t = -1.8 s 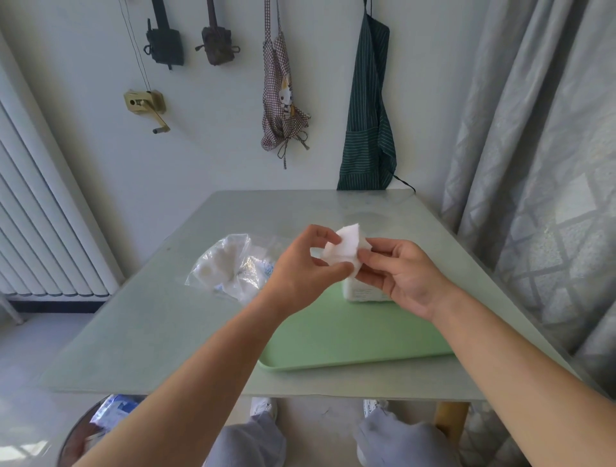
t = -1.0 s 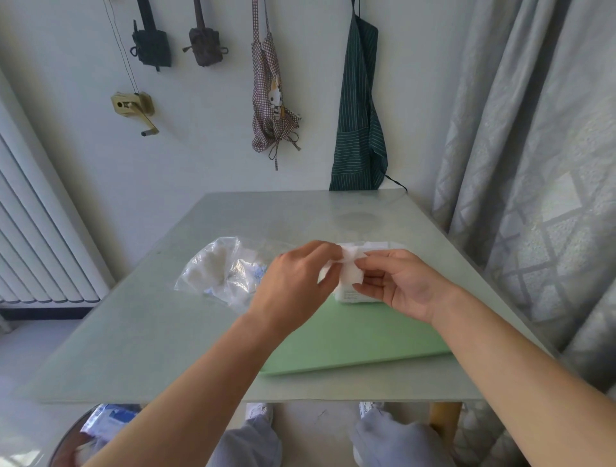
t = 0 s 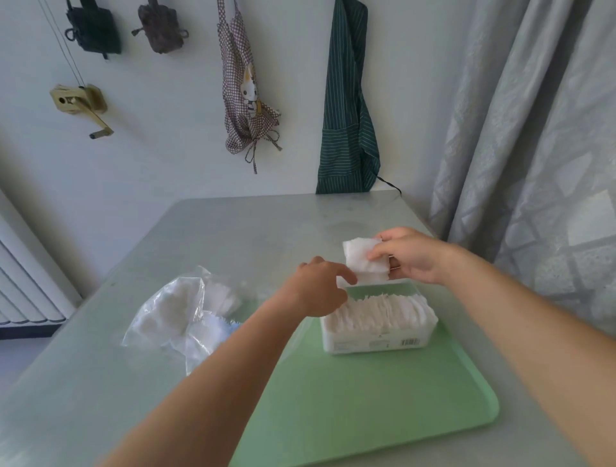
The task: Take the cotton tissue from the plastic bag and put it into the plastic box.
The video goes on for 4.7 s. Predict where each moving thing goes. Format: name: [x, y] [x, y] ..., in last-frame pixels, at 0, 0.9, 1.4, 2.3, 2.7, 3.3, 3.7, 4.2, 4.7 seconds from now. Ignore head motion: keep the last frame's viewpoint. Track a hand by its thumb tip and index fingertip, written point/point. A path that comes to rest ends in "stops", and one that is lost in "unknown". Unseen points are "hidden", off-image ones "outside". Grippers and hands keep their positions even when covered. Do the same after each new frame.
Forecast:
clear plastic zip bag with red seal: [200, 321] [200, 321] [200, 321] [200, 321] [204, 311] [225, 331] [222, 335] stops
white cotton tissue: [365, 260] [362, 298] [348, 297] hidden hidden hidden hidden hidden hidden
white cotton tissue: hidden hidden hidden hidden hidden hidden hidden [200, 341] [215, 332]
left hand: [340, 290]/[356, 280] [345, 305]/[352, 299] [323, 296]/[338, 291] [266, 354]/[247, 330] [212, 376]/[207, 381] [153, 368]/[164, 361] [165, 388]/[175, 373] stops
right hand: [368, 258]/[363, 254] [376, 289]/[374, 281] [360, 296]/[367, 290] [300, 308]/[296, 316] [248, 360]/[220, 363] [214, 332]/[217, 329] [192, 340]/[209, 346] [186, 369]/[199, 363] [223, 344]/[211, 332]

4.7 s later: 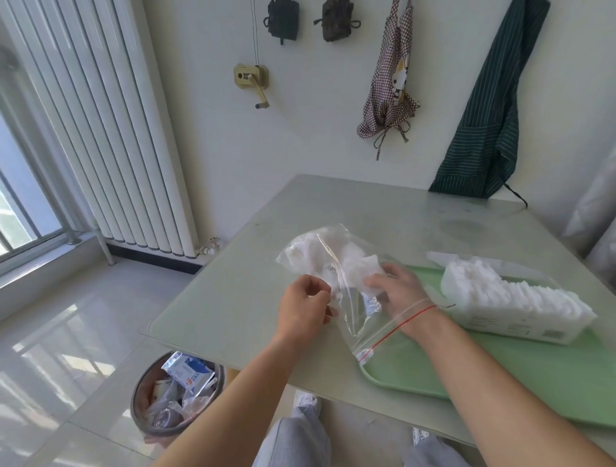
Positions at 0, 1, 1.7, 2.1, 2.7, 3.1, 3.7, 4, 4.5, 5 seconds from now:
clear plastic zip bag with red seal: [346, 284] [332, 264] stops
white cotton tissue: [362, 272] [491, 285] [513, 265] [516, 261] [535, 236] [513, 266] [508, 287] [496, 275] [488, 275] hidden
left hand: [319, 301]/[328, 295] [477, 265]/[444, 247] [490, 252]/[508, 248] [514, 250]/[514, 239] [501, 227]/[501, 219] [527, 295]/[503, 282] [518, 296]/[496, 281] [505, 298]/[482, 258] [497, 310]/[477, 258] [460, 305]/[443, 270]
right hand: [365, 285]/[360, 271] [496, 293]/[494, 276] [537, 262]/[536, 257] [527, 262]/[519, 255] [539, 231]/[543, 230] [518, 264]/[516, 263] [520, 281]/[531, 269] [504, 263]/[514, 273] [496, 276]/[499, 280] [491, 265]/[485, 278]

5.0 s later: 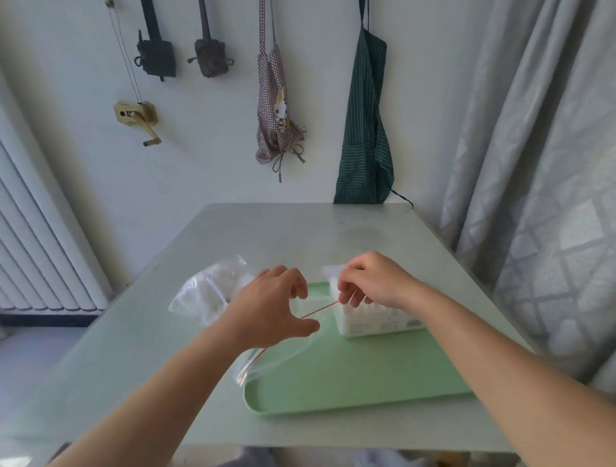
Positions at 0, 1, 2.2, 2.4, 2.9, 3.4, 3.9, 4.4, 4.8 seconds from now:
clear plastic zip bag with red seal: [226, 294] [246, 302] [240, 297] [240, 294] [235, 295] stops
white cotton tissue: hidden [247, 289] [272, 316] [311, 315] [336, 259] [330, 259] [343, 286] [341, 293] [353, 285]
left hand: [319, 323]/[304, 293] [208, 327]/[218, 317] [231, 329]/[239, 314] [222, 321]/[229, 313] [343, 284]/[334, 279] [313, 269]/[322, 267] [335, 286]/[344, 281] [337, 281]/[344, 280] [350, 284]/[339, 278]
right hand: [345, 280]/[342, 293] [252, 287]/[260, 280] [275, 321]/[269, 315] [309, 317]/[309, 311] [342, 269]/[341, 259] [359, 256]/[361, 260] [351, 270]/[347, 265] [344, 276]/[353, 271] [353, 283]/[349, 276]

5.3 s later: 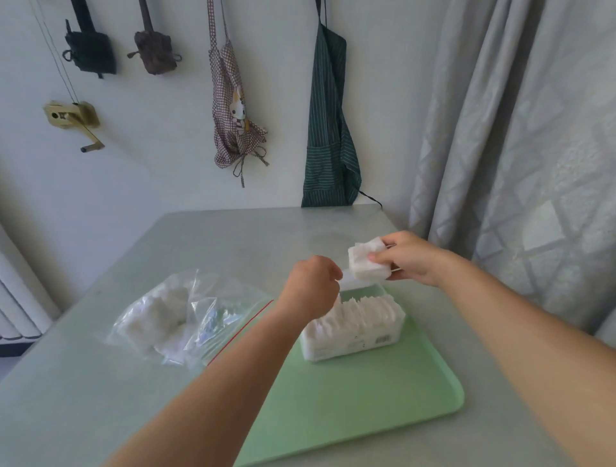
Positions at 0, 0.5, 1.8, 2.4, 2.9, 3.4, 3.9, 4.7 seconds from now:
clear plastic zip bag with red seal: [190, 321] [190, 321] [190, 321] [182, 312] [222, 338] [221, 350] [223, 349] [223, 355]
white cotton tissue: [368, 261] [356, 287] hidden hidden hidden hidden hidden hidden
left hand: [328, 279]/[339, 275] [339, 298]/[341, 305] [330, 285]/[326, 267] [185, 374]/[182, 371] [114, 355]/[113, 343] [134, 368]/[131, 347] [133, 375]/[139, 354] [127, 382]/[144, 353]
right hand: [369, 258]/[364, 252] [356, 289]/[361, 285] [354, 274]/[341, 284] [231, 354]/[201, 351] [192, 346]/[193, 332] [155, 335]/[162, 321] [164, 333]/[163, 321] [166, 334]/[160, 324]

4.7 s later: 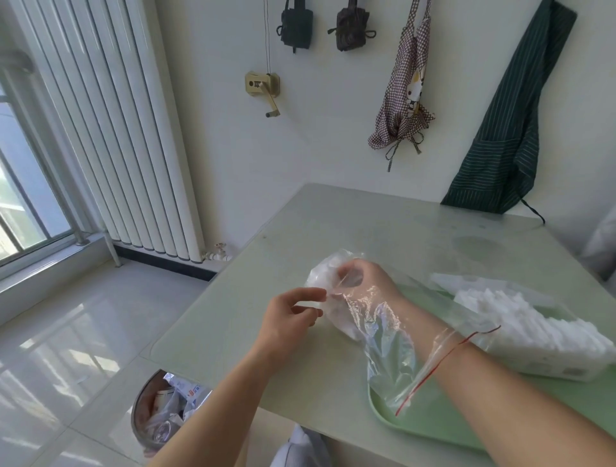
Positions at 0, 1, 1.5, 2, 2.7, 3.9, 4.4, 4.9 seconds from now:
clear plastic zip bag with red seal: [375, 324] [379, 330] [370, 312] [373, 296] [360, 288] stops
white cotton tissue: hidden [334, 283] [365, 284] [499, 344] [532, 284] [571, 282] [545, 297] [534, 312]
left hand: [309, 317]/[327, 298] [312, 312]/[321, 291] [354, 302]/[329, 311] [370, 310]/[331, 294] [552, 286]/[519, 267] [573, 357]/[545, 311] [558, 355]/[539, 318] [553, 356]/[536, 324]
right hand: [338, 289]/[338, 278] [336, 294]/[341, 284] [367, 286]/[363, 282] [505, 330]/[492, 345] [554, 286]/[534, 261] [578, 278]/[562, 273] [554, 304]/[542, 294] [548, 312]/[563, 303]

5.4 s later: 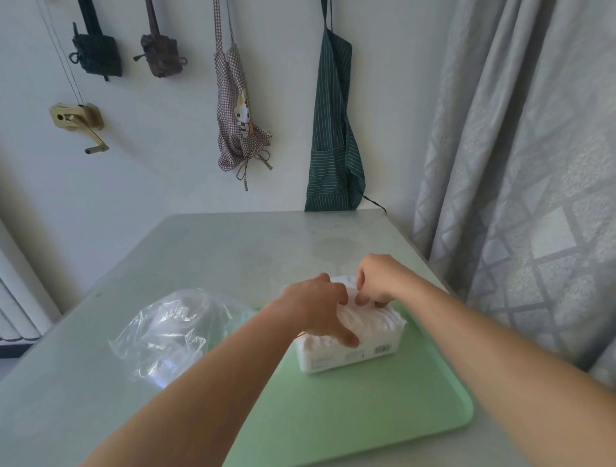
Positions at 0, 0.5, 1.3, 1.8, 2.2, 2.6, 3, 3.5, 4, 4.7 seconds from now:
clear plastic zip bag with red seal: [183, 334] [183, 334] [183, 334] [183, 334] [198, 352] [218, 354] [218, 347] [213, 351] [207, 355] [200, 332]
white cotton tissue: hidden hidden hidden hidden hidden hidden [172, 328] [162, 334] [174, 337] [307, 315]
left hand: [358, 346]/[348, 300] [358, 345]/[356, 286] [360, 310]/[366, 310] [252, 367]/[248, 312] [182, 367]/[180, 359] [111, 373]/[112, 332] [135, 376]/[140, 344] [148, 362]/[134, 362] [137, 347]/[121, 365] [156, 328]/[117, 323]
right hand: [357, 306]/[362, 296] [377, 286]/[372, 290] [391, 313]/[382, 314] [287, 356]/[262, 372] [208, 376]/[193, 369] [184, 345]/[192, 337] [175, 344]/[187, 314] [151, 372]/[173, 338] [178, 346]/[167, 344] [306, 318]/[297, 310]

